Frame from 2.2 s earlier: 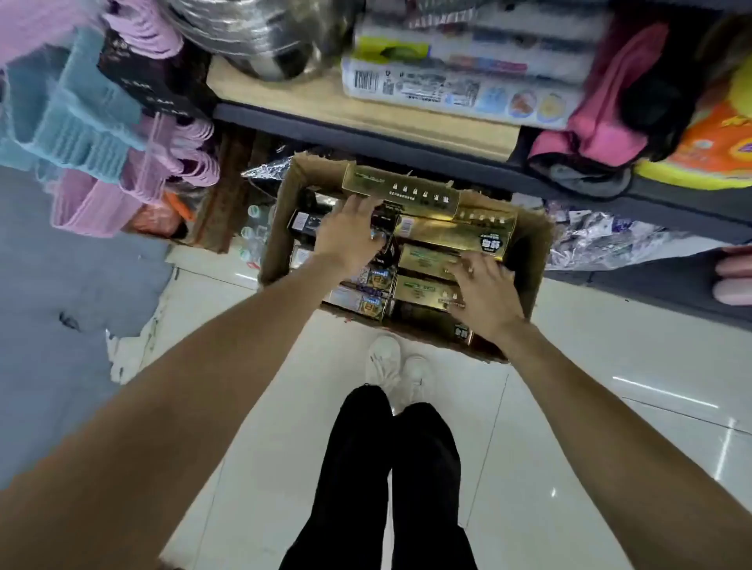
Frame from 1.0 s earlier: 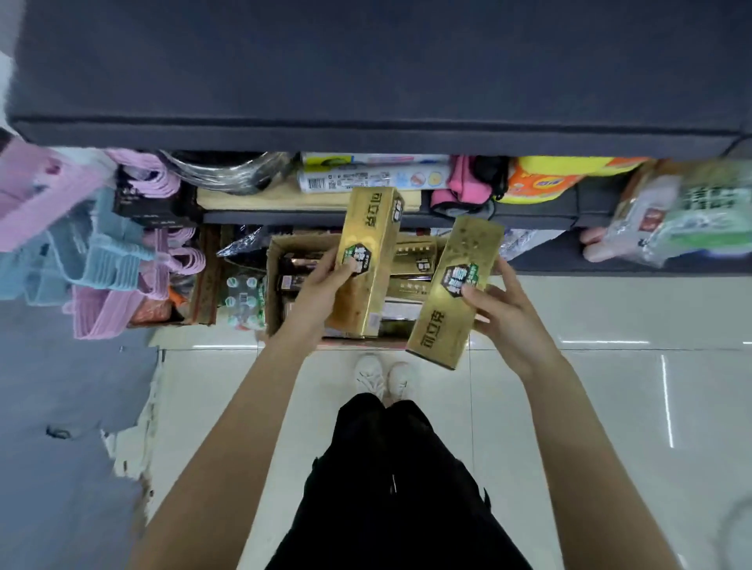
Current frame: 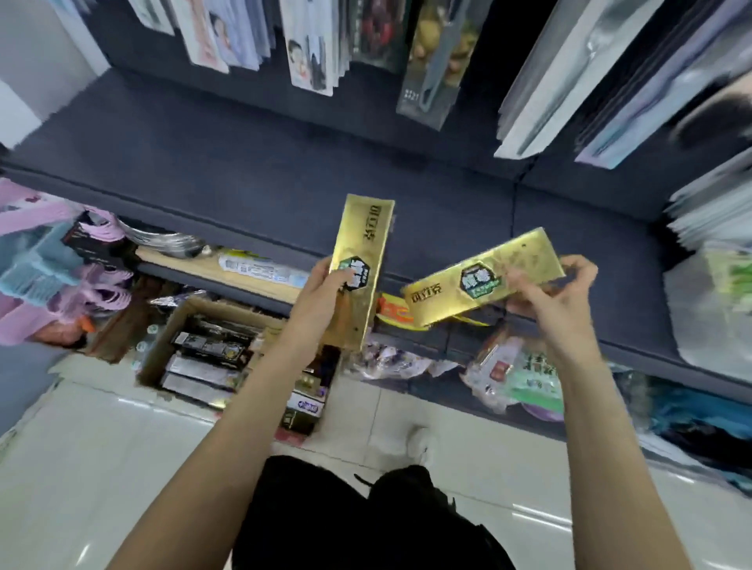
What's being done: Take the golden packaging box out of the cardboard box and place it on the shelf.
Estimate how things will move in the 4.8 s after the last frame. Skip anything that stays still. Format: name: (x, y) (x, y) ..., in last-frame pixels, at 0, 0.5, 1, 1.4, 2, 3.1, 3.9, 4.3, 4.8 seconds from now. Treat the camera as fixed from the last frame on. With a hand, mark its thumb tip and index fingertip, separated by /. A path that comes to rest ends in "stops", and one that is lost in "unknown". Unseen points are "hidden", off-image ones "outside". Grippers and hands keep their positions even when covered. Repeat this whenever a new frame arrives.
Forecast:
golden toothpaste box: (482, 277) (586, 220) (582, 191) stops
golden toothpaste box: (358, 271) (446, 282) (500, 275) (569, 248) (594, 210) hidden hidden hidden (590, 207)
golden toothpaste box: hidden (318, 350) (318, 350) (318, 350) (318, 350) (287, 343) (347, 357) (344, 350) (466, 311)
golden toothpaste box: hidden (308, 373) (308, 373) (308, 373) (308, 373) (284, 369) (285, 362) (197, 332) (243, 290)
left hand: (348, 268)/(352, 260) (466, 278)/(467, 280) (545, 279)/(517, 272) (575, 294)/(552, 263) (530, 302)/(521, 282) (271, 378)/(282, 357) (278, 369)/(282, 355) (204, 341)/(209, 344) (247, 290)/(259, 293)
right hand: (512, 268)/(556, 259) (622, 241)/(645, 229) (596, 252)/(595, 238) (625, 280)/(635, 244) (608, 240)/(604, 228) (297, 364)/(298, 336) (335, 343)/(353, 333) (356, 309)/(367, 311) (514, 276)/(496, 271)

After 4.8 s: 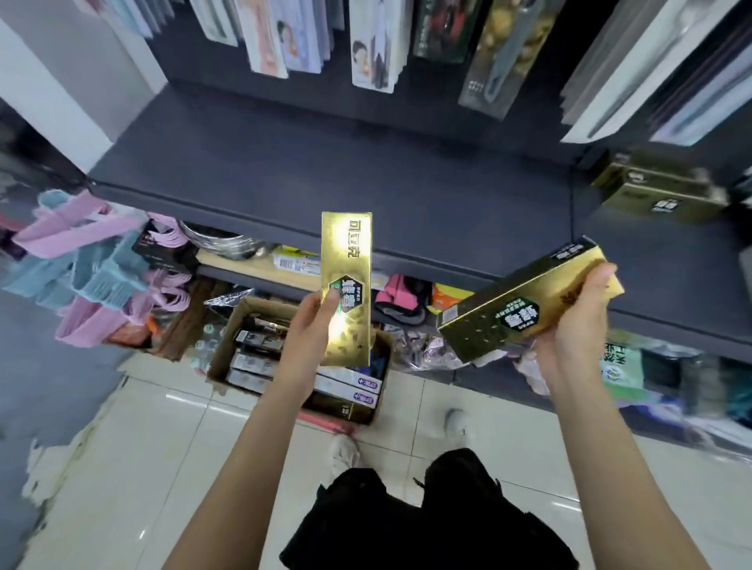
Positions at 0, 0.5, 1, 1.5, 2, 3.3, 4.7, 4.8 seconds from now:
golden toothpaste box: (529, 301) (682, 217) (662, 205) stops
golden toothpaste box: (347, 288) (511, 257) (638, 225) (646, 222) stops
golden toothpaste box: (347, 333) (347, 333) (347, 333) (347, 333) (347, 333) (338, 338) (380, 352) (384, 355)
left hand: (336, 288)/(344, 290) (535, 264)/(518, 264) (657, 228)/(635, 233) (656, 215)/(646, 227) (438, 343)/(435, 342) (365, 413)/(355, 392) (291, 371)/(291, 364) (295, 384)/(302, 361)
right hand: (600, 264)/(573, 260) (643, 223)/(645, 183) (687, 235)/(675, 193) (674, 235)/(660, 204) (494, 335)/(482, 330) (358, 347)/(362, 337) (394, 375)/(397, 365) (397, 388)/(399, 370)

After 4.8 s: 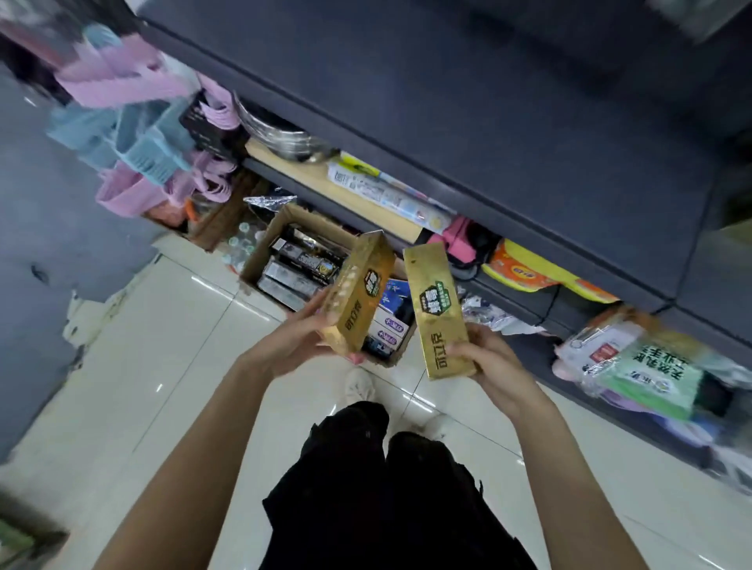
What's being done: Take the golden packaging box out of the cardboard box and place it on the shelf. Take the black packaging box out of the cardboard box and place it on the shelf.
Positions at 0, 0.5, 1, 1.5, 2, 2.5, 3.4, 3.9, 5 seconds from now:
golden toothpaste box: (437, 310) (500, 304) outside outside outside outside stops
golden toothpaste box: (358, 291) (447, 270) (647, 266) (747, 262) outside outside hidden hidden hidden
black toothpaste box: (309, 256) (309, 256) (309, 256) (309, 256) (309, 256) (309, 256) (309, 256) (299, 255) (389, 250)
black toothpaste box: (299, 280) (299, 280) (299, 280) (299, 280) (299, 280) (299, 280) (299, 280) (294, 281) (289, 241)
left hand: (341, 319)/(345, 292) (433, 336)/(444, 287) (647, 299)/(636, 249) outside/(739, 250) outside outside (302, 328)/(302, 319) (295, 296)/(294, 273) (272, 233)/(293, 236)
right hand: (444, 349)/(448, 329) (484, 354)/(504, 293) outside outside outside outside (420, 327)/(410, 309) (313, 275)/(324, 246) (390, 283)/(398, 258)

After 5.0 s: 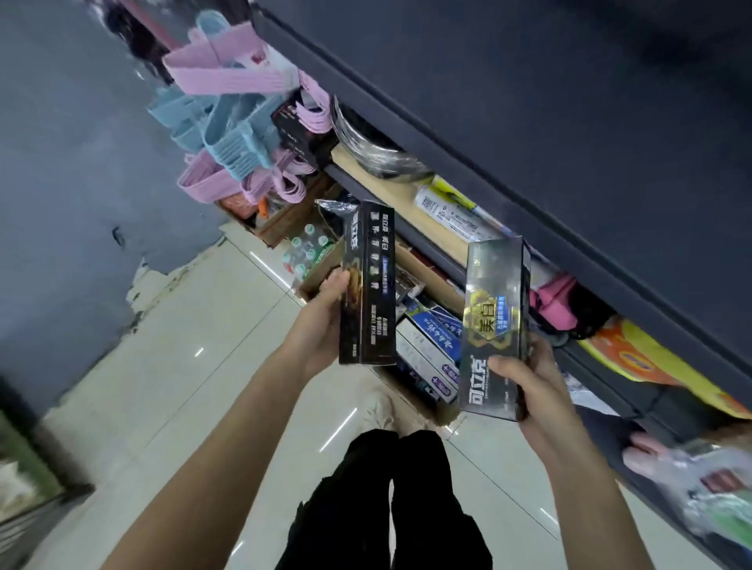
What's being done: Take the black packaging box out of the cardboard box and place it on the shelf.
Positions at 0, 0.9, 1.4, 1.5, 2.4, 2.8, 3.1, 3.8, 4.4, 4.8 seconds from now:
black toothpaste box: (495, 328) outside outside outside outside outside outside outside stops
black toothpaste box: (368, 283) (596, 381) outside outside outside outside outside outside outside outside
left hand: (352, 273)/(373, 276) (610, 419)/(663, 309) outside outside outside outside outside outside outside (398, 412)/(401, 395)
right hand: (483, 364)/(499, 333) outside outside outside outside outside outside outside outside (555, 437)/(540, 407)

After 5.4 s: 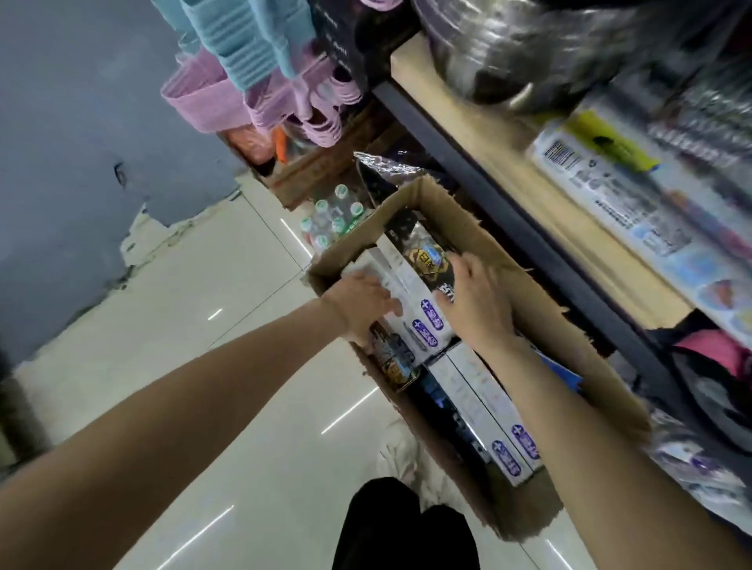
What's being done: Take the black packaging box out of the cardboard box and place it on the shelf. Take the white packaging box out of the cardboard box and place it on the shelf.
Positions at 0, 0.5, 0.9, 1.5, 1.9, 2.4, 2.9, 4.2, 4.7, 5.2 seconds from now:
black toothpaste box: (423, 255) (452, 279) (531, 370) hidden hidden hidden hidden hidden hidden hidden
black toothpaste box: (385, 350) (397, 345) (435, 318) hidden hidden hidden hidden hidden hidden hidden
left hand: (374, 347)/(402, 307) (381, 328)/(420, 321) (413, 327)/(430, 281) unknown
right hand: (434, 289)/(451, 249) (449, 314)/(476, 265) (545, 403)/(541, 369) unknown

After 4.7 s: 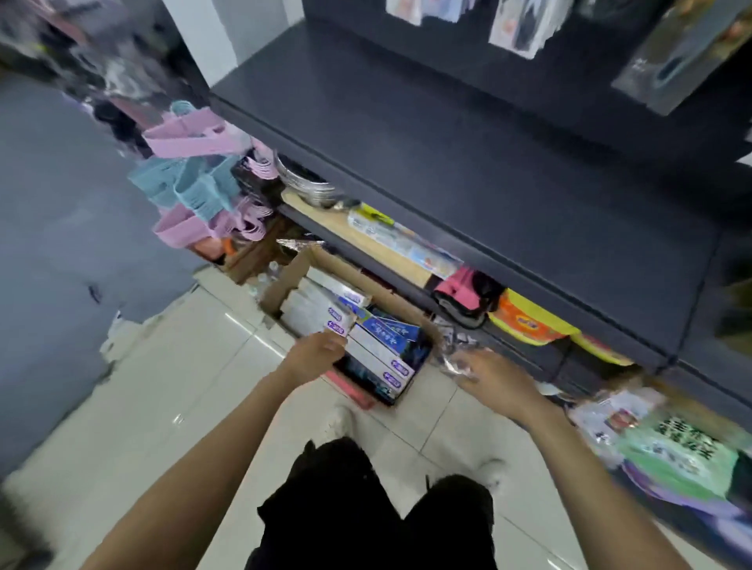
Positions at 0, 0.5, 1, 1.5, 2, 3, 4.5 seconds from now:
white toothpaste box: (378, 356) (378, 356) (381, 358) (376, 336) (361, 300) (638, 225) (697, 171)
white toothpaste box: (325, 303) (325, 303) (326, 301) (332, 270) (294, 255) (470, 243) (637, 257)
left hand: (338, 355)/(341, 350) (289, 325)/(292, 309) (324, 313)/(335, 294) (327, 273)/(334, 264) (311, 240)/(313, 231) (497, 226)/(483, 217) (618, 235)/(637, 228)
right hand: (455, 374)/(447, 358) (375, 345)/(376, 335) (366, 355)/(371, 323) (373, 323)/(387, 318) (382, 273)/(394, 265) (661, 239)/(675, 256) (608, 273)/(627, 255)

